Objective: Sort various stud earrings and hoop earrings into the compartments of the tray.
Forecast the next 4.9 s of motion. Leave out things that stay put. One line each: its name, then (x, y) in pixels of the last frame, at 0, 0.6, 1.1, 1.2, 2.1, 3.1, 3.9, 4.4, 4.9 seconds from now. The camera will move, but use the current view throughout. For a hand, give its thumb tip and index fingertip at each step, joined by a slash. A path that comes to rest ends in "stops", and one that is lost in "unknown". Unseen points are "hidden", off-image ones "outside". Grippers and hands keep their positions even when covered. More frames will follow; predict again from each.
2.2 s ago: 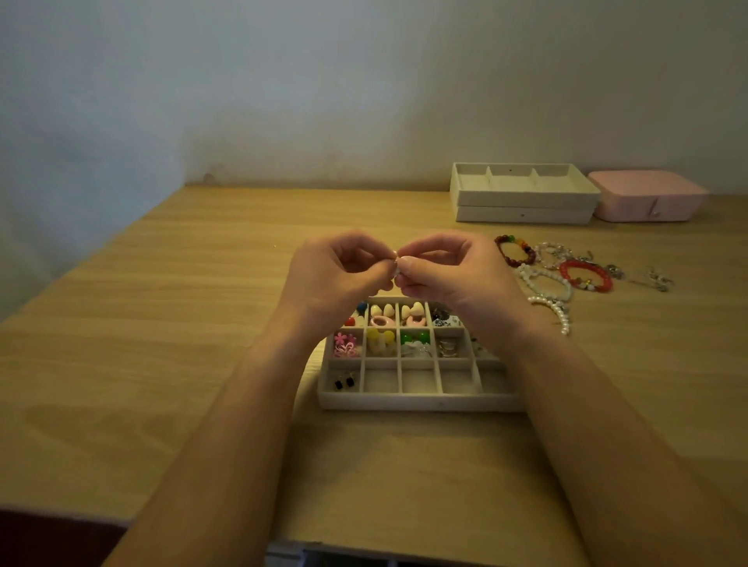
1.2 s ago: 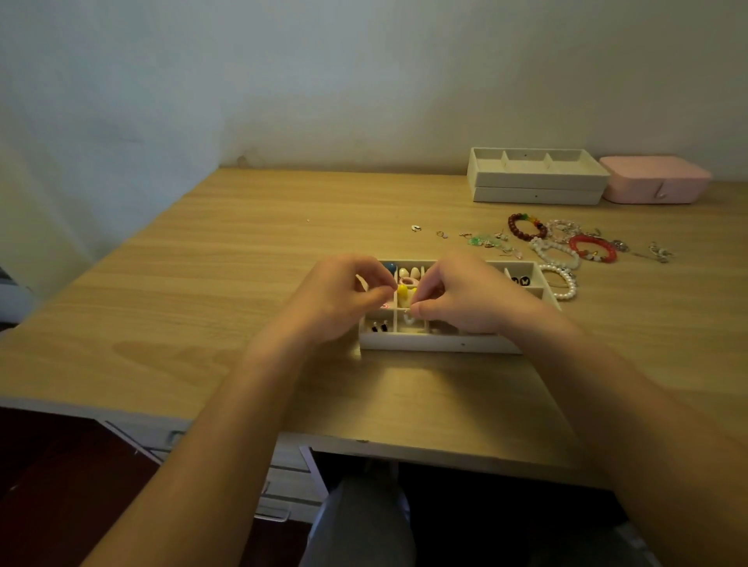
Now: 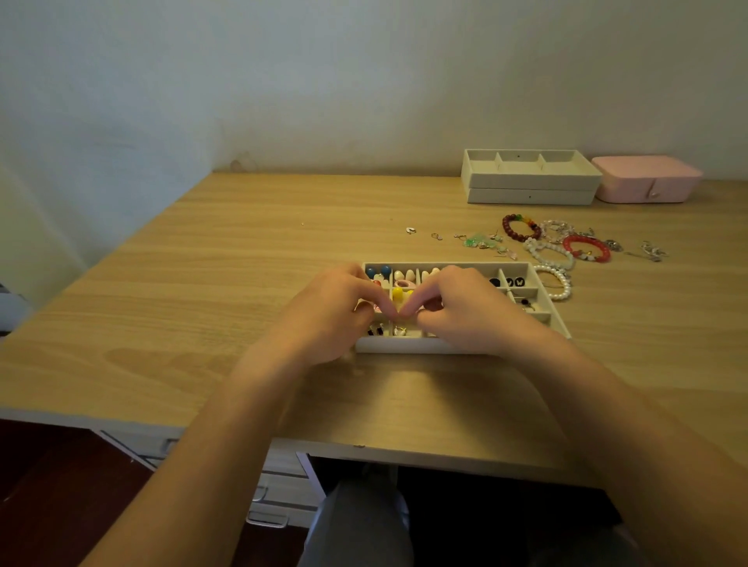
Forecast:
white heart earring: (410, 230) (410, 230) (410, 230) (410, 230) (401, 226) (420, 203) (414, 283) (412, 328) (406, 331)
left hand: (371, 304)/(400, 314) (388, 311)/(414, 314) (375, 294)/(398, 309) (376, 291)/(400, 307) (400, 223)/(400, 216) (420, 198)/(418, 198) (417, 279)/(414, 276) (384, 311)/(401, 321) (382, 311)/(401, 321)
right hand: (414, 311)/(395, 316) (421, 316)/(401, 324) (418, 317)/(392, 324) (417, 317)/(393, 323) (401, 225)/(406, 221) (417, 203)/(412, 187) (414, 276)/(414, 278) (407, 315)/(410, 321) (418, 314)/(423, 321)

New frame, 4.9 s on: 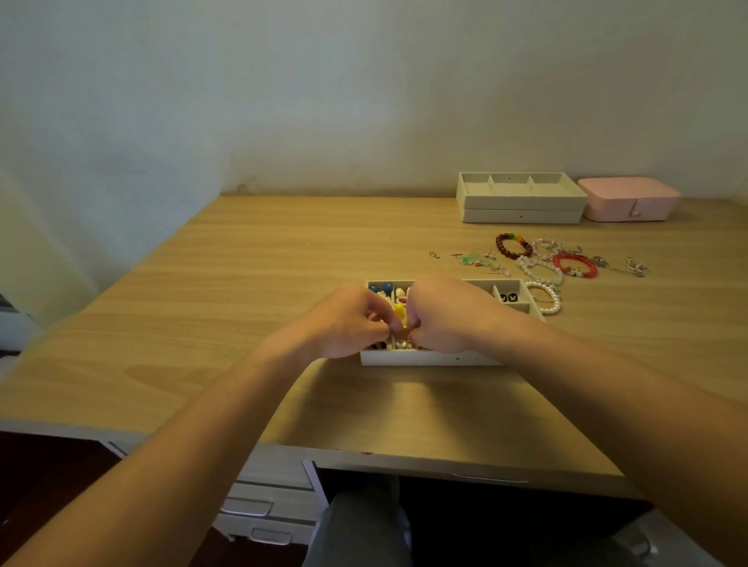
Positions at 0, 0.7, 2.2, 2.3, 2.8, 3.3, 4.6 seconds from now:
white heart earring: (408, 345) (408, 345) (430, 363) stops
gold hoop earring with stud: (434, 255) (434, 255) (434, 255) (434, 255) (434, 255) hidden (470, 251)
left hand: (386, 326)/(403, 336) (383, 334)/(410, 330) (397, 287)/(397, 279) (402, 287)/(405, 284) (426, 249)/(432, 239) (435, 256)/(432, 253) (462, 259)/(465, 246)
right hand: (419, 328)/(424, 335) (427, 337)/(411, 349) (491, 282)/(471, 283) (494, 282)/(478, 288) (486, 250)/(467, 250) (477, 229)/(460, 231) (476, 262)/(469, 242)

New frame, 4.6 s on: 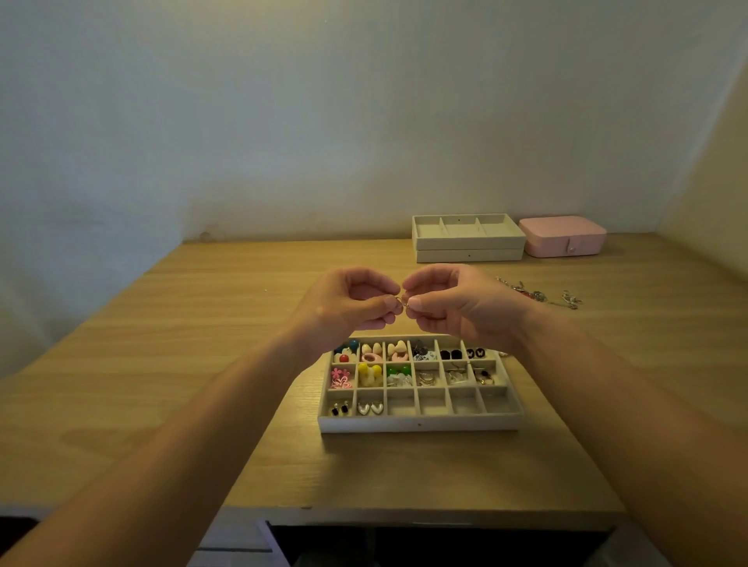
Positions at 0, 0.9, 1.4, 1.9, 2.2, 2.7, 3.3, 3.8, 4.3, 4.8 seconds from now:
gold hoop earring with stud: (403, 298) (396, 313) (394, 322) (395, 358) (396, 404) stops
left hand: (396, 306)/(398, 294) (391, 319)/(398, 326) (394, 329)/(395, 337) (368, 354)/(380, 351) (358, 366)/(367, 362) stops
right hand: (409, 308)/(402, 290) (402, 313)/(400, 299) (399, 317)/(398, 305) (398, 354)/(391, 345) (394, 400)/(388, 388) (396, 400)/(388, 394) (407, 376)/(388, 381) (400, 385)/(384, 382) (410, 378)/(394, 374) (406, 380)/(389, 378)

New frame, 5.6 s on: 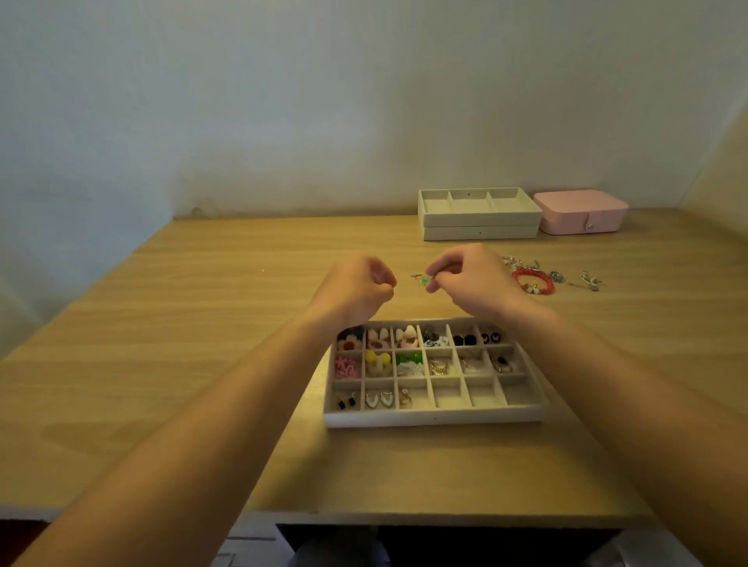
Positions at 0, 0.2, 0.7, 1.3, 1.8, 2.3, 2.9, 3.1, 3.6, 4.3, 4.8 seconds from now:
gold hoop earring with stud: (416, 277) (416, 277) (416, 269) (416, 258) (423, 261) (420, 266) (414, 300) (407, 317) (407, 356) (415, 396) (415, 399)
left hand: (391, 284)/(398, 282) (389, 272)/(399, 266) (415, 275)/(419, 272) (417, 259)/(417, 261) (425, 267)/(426, 261) (417, 277)/(414, 263) (414, 310)/(407, 295) (409, 328)/(398, 315) (404, 358)/(395, 349) (381, 347)/(379, 344) (379, 348)/(377, 346)
right hand: (441, 274)/(425, 274) (450, 263)/(434, 259) (449, 251)/(435, 251) (434, 243)/(425, 241) (426, 258)/(422, 249) (425, 267)/(416, 264) (418, 308)/(408, 300) (413, 324)/(404, 320) (406, 359)/(409, 367) (411, 387)/(411, 391) (409, 384)/(413, 385)

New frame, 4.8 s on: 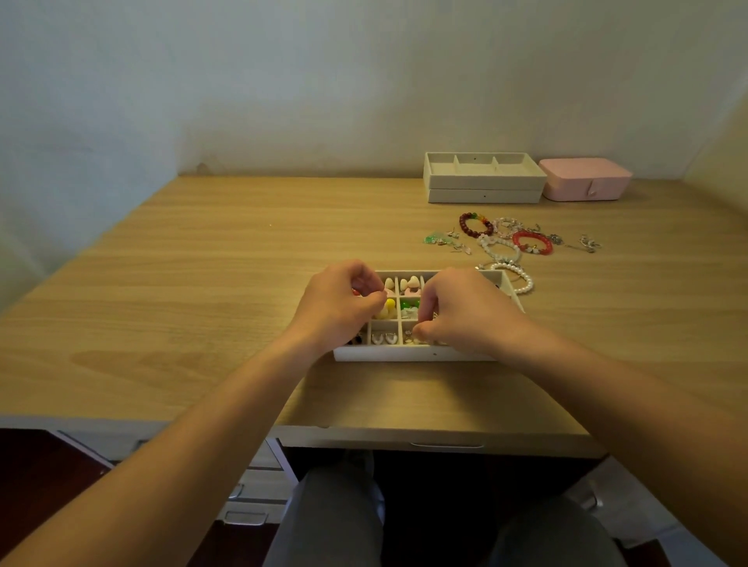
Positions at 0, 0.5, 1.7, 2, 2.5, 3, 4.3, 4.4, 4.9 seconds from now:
green flower dangle earring: (431, 240) (431, 240) (431, 240) (431, 240) (431, 240) (431, 240) (442, 241) (442, 242) (435, 217)
green flower dangle earring: (445, 241) (445, 241) (445, 241) (445, 241) (445, 241) (445, 241) (445, 241) (451, 240) (426, 248)
left hand: (385, 293)/(384, 291) (389, 306)/(409, 319) (395, 308)/(414, 319) (398, 312)/(417, 323) (401, 315)/(418, 328) (410, 277)/(416, 273) (442, 246)/(430, 247) (438, 248)/(433, 246) (435, 218)/(433, 205)
right hand: (412, 327)/(415, 326) (427, 306)/(413, 322) (428, 310)/(408, 327) (429, 321)/(408, 335) (428, 317)/(407, 330) (440, 269)/(427, 281) (459, 228)/(443, 220) (456, 236)/(442, 221) (430, 224)/(423, 209)

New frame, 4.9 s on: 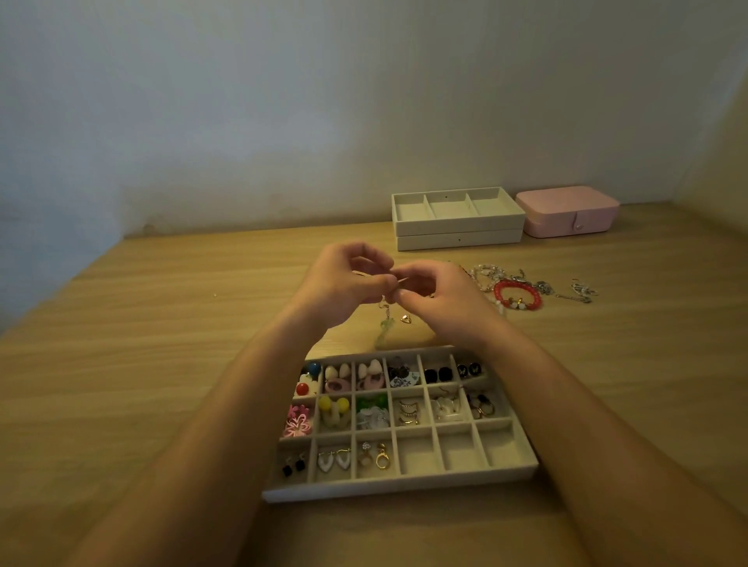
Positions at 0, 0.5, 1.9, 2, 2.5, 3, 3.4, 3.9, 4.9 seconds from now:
green flower dangle earring: (394, 284) (390, 271) (392, 277) (389, 278) (387, 289) (381, 290) (389, 322) (413, 422) (415, 458)
green flower dangle earring: (387, 323) (371, 333) (373, 343) (373, 343) (373, 343) (373, 343) (373, 343) hidden hidden
left hand: (394, 286)/(391, 270) (380, 287)/(386, 272) (368, 282)/(371, 271) (367, 279)/(371, 267) (370, 273)/(374, 262) (365, 268)/(365, 257) (369, 291)/(372, 282) (395, 389)/(398, 385) (413, 429)/(419, 425)
right hand: (390, 293)/(380, 274) (414, 263)/(399, 256) (408, 277)/(400, 275) (402, 282)/(398, 279) (394, 291)/(376, 283) (391, 291)/(372, 290) (404, 328)/(392, 325) (428, 412)/(425, 414) (428, 445)/(411, 446)

